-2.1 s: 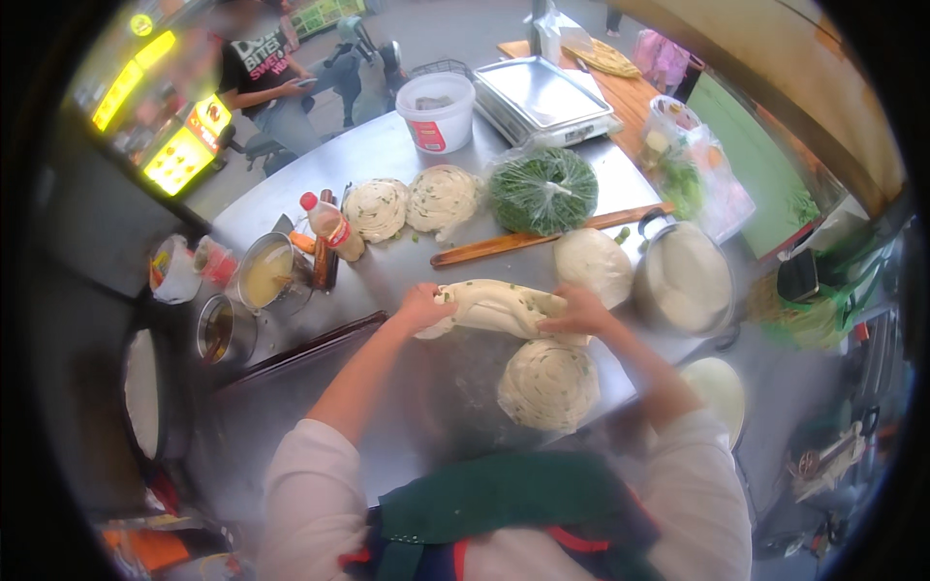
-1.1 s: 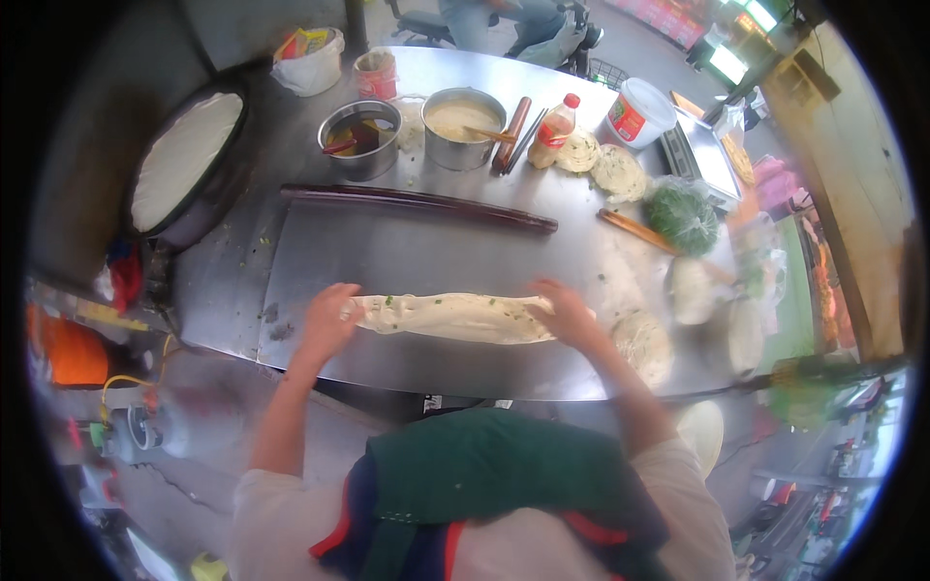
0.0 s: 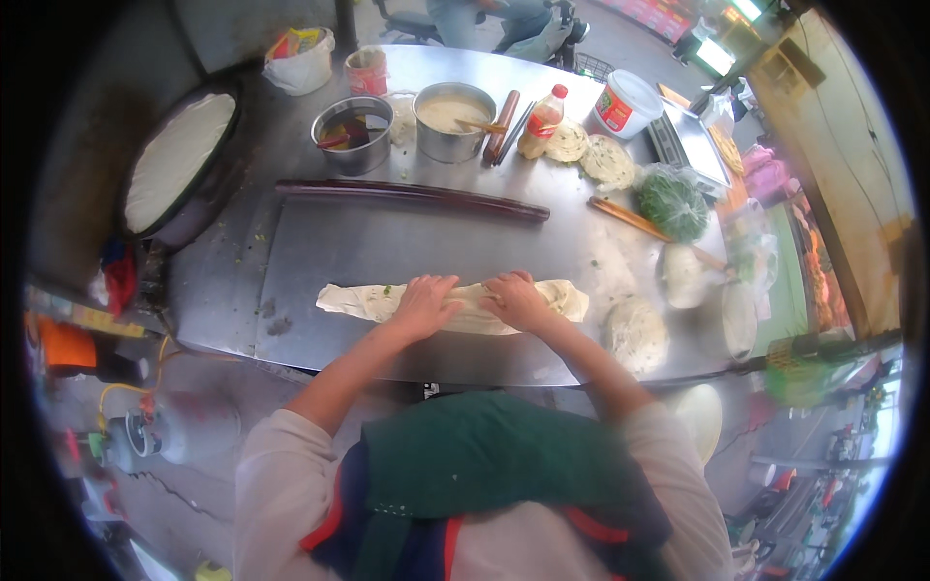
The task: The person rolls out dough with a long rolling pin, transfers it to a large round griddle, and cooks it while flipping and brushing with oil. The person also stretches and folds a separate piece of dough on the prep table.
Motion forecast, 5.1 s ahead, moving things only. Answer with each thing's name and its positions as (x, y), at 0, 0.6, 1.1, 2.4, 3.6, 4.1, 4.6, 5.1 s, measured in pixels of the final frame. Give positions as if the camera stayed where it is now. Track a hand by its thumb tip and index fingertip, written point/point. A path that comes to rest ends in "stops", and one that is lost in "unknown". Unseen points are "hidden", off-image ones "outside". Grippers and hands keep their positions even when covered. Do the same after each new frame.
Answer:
long strip of scallion dough: (468, 309) (470, 323) (459, 322) (450, 323) (485, 327) (502, 347) (527, 329) (556, 321)
left hand: (457, 307)/(455, 284) (452, 332)/(465, 320) (443, 326)/(442, 290) (443, 335)/(444, 307) (486, 347)/(466, 326) (507, 362)/(502, 335) (534, 340)/(530, 317) (569, 329)/(564, 311)
right hand: (485, 303)/(487, 289) (498, 344)/(495, 328) (483, 346)/(479, 333) (463, 337)/(462, 317) (538, 330)/(559, 326) (551, 361)/(559, 327) (560, 329)/(564, 321) (585, 318)/(591, 309)

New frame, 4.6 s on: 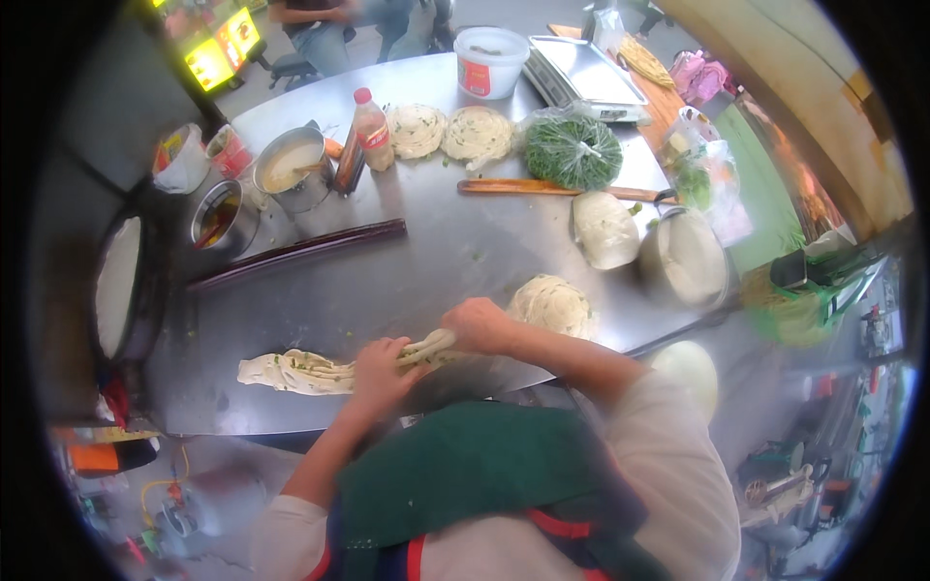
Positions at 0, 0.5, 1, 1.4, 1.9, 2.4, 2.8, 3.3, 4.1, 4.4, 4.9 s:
long strip of scallion dough: (411, 354) (449, 334) (430, 321) (425, 319) (392, 349) (394, 309) (389, 309) (397, 307) (386, 314) (368, 326) (286, 361)
left hand: (421, 365)/(411, 342) (465, 339)/(458, 320) (404, 340)/(382, 345) (387, 340)/(370, 336) (369, 370)/(345, 360) (351, 343)/(338, 345) (319, 356)/(304, 348) (327, 369)/(311, 369) (293, 394)/(299, 381) (263, 361)/(285, 373) (227, 411)/(232, 412)
right hand: (451, 343)/(456, 333) (481, 322)/(490, 308) (570, 238)/(588, 219) (568, 212)/(567, 199) (424, 346)/(440, 324) (487, 253)/(521, 233) (411, 281)/(407, 266) (325, 358)/(340, 348) (338, 383)/(334, 344) (324, 383)/(329, 341) (294, 385)/(284, 354)

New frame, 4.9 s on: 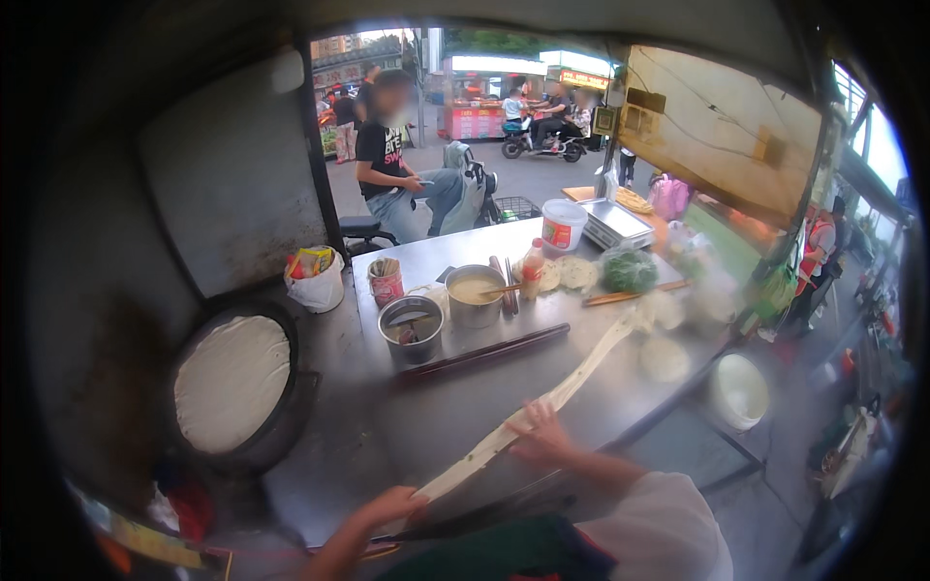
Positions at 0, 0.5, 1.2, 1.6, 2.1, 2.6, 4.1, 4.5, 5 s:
long strip of scallion dough: (509, 430) (520, 424) (525, 422) (525, 424) (535, 418) (529, 415) (485, 445) (477, 449) (501, 435)
left hand: (427, 500)/(422, 506) (427, 517)/(411, 521) (395, 534)/(391, 542) (409, 519)/(418, 518) (435, 495)/(442, 490) (423, 478)/(435, 477) (351, 565)/(358, 552) (360, 528)/(383, 522) (387, 507)/(405, 510)
right hand: (511, 453)/(501, 427) (448, 510)/(432, 481) (433, 529)/(410, 507) (395, 509)/(399, 509) (426, 455)/(442, 466) (443, 488)/(433, 472) (432, 517)/(413, 494) (374, 536)/(372, 525) (394, 511)/(398, 509)

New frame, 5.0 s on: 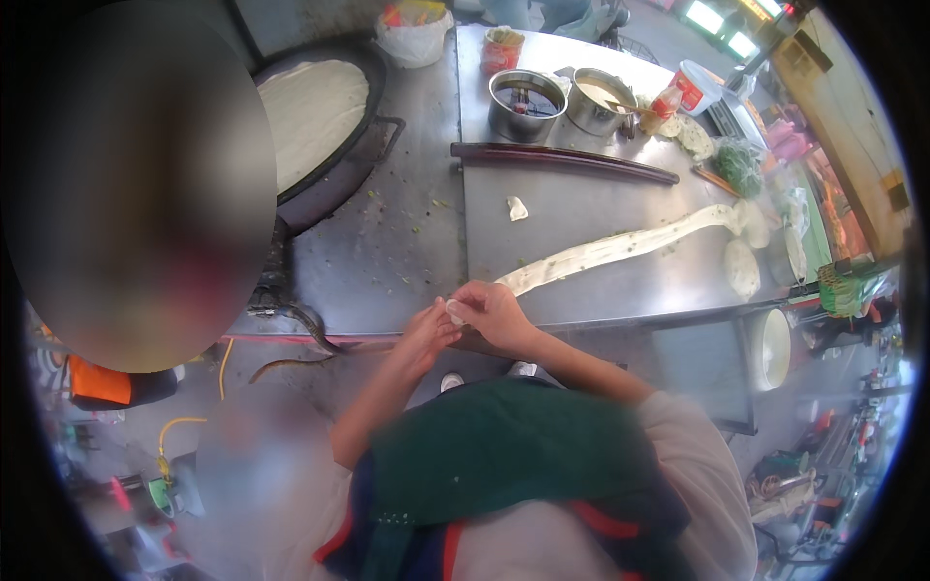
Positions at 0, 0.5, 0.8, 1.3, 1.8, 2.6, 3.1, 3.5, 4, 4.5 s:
long strip of scallion dough: (603, 251) (602, 251) (603, 250) (616, 246) (624, 245) (659, 236) (676, 231) (678, 229) (691, 219) (691, 219)
large round flatbread: (302, 123) (302, 123) (302, 123) (302, 123) (302, 123) (302, 123) (302, 123) (302, 123) (302, 123) (274, 135)
left hand: (438, 299)/(456, 307) (441, 305)/(456, 307) (446, 304)/(456, 305) (479, 300)/(473, 292) (511, 293)/(495, 285) (589, 254)/(573, 250) (632, 250)/(617, 248) (614, 265)/(611, 264) (477, 232)/(473, 225) (248, 173)/(234, 153)
right hand: (454, 306)/(457, 303) (473, 303)/(478, 301) (470, 310)/(471, 306) (520, 272)/(528, 260) (510, 315)/(500, 315) (587, 287)/(581, 276) (627, 271)/(625, 259) (655, 261)/(654, 253) (675, 264)/(691, 254) (328, 117)/(331, 94)

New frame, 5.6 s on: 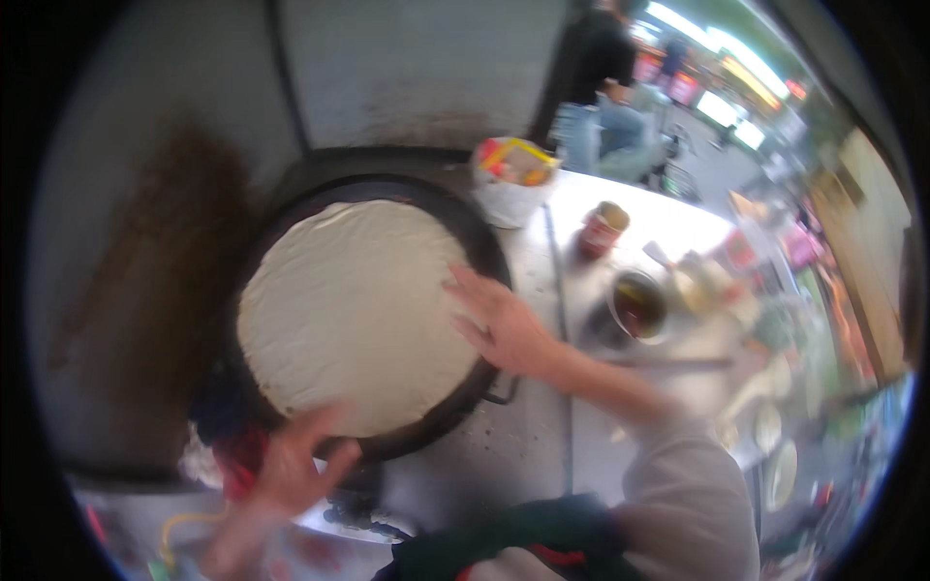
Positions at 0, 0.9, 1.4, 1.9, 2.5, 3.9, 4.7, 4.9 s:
long strip of scallion dough: (740, 401) (740, 401) (737, 407) (745, 396) (753, 386) (762, 398) (713, 409) (713, 409)
left hand: (359, 458)/(352, 412) (624, 538)/(619, 530) (680, 452)/(676, 450) (717, 411)/(713, 417) (730, 394)/(723, 399) (747, 426)/(761, 407) (695, 471)/(702, 455) (691, 488)/(699, 474)
right hand: (459, 326)/(451, 291) (716, 459)/(706, 462) (706, 434)/(707, 431) (735, 407)/(720, 412) (750, 396)/(745, 394) (768, 422)/(747, 406) (750, 347)/(748, 342) (749, 347)/(748, 343)

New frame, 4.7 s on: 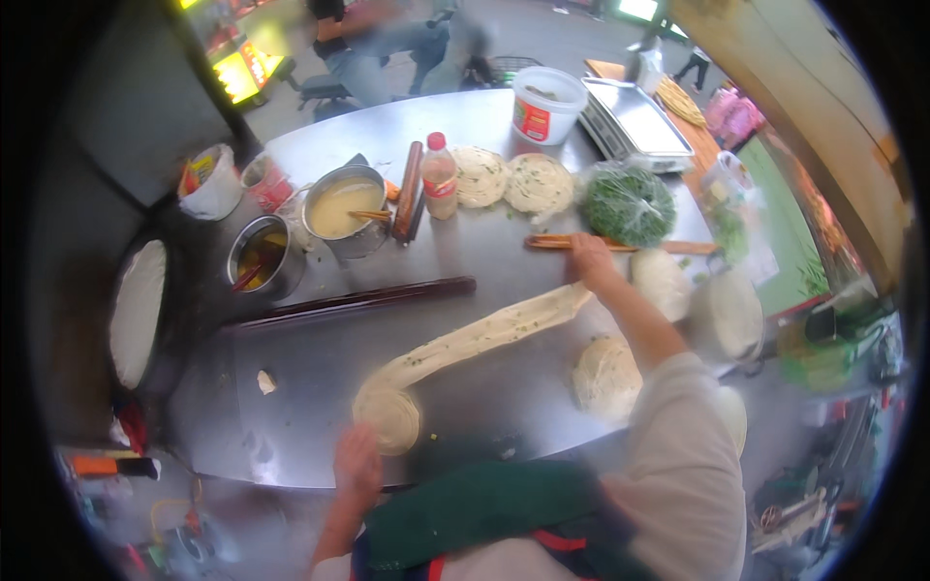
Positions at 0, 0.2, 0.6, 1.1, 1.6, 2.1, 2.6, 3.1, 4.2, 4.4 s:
long flat wooden stick: (622, 245) (629, 248) (511, 294) (265, 486) (251, 535) (204, 372) (158, 294) (125, 310) (125, 329) (137, 369)
large round flatbread: (137, 312) (137, 312) (137, 312) (137, 312) (137, 312) (137, 312) (147, 321) (150, 321) (128, 332) (128, 332)
left hand: (373, 453)/(377, 433) (375, 474)/(378, 458) (366, 452)/(365, 439) (314, 435)/(315, 405) (232, 515)/(255, 509) (155, 426)/(166, 413) (144, 328)/(135, 317) (144, 323)/(138, 305) (154, 331)/(157, 328) (155, 349)/(157, 343)
right hand: (579, 252)/(573, 245) (585, 251)/(582, 246) (484, 309)/(462, 292) (278, 507)/(237, 478) (433, 497)/(407, 478) (304, 484)/(311, 467) (168, 360)/(155, 331) (68, 364)/(67, 329) unknown

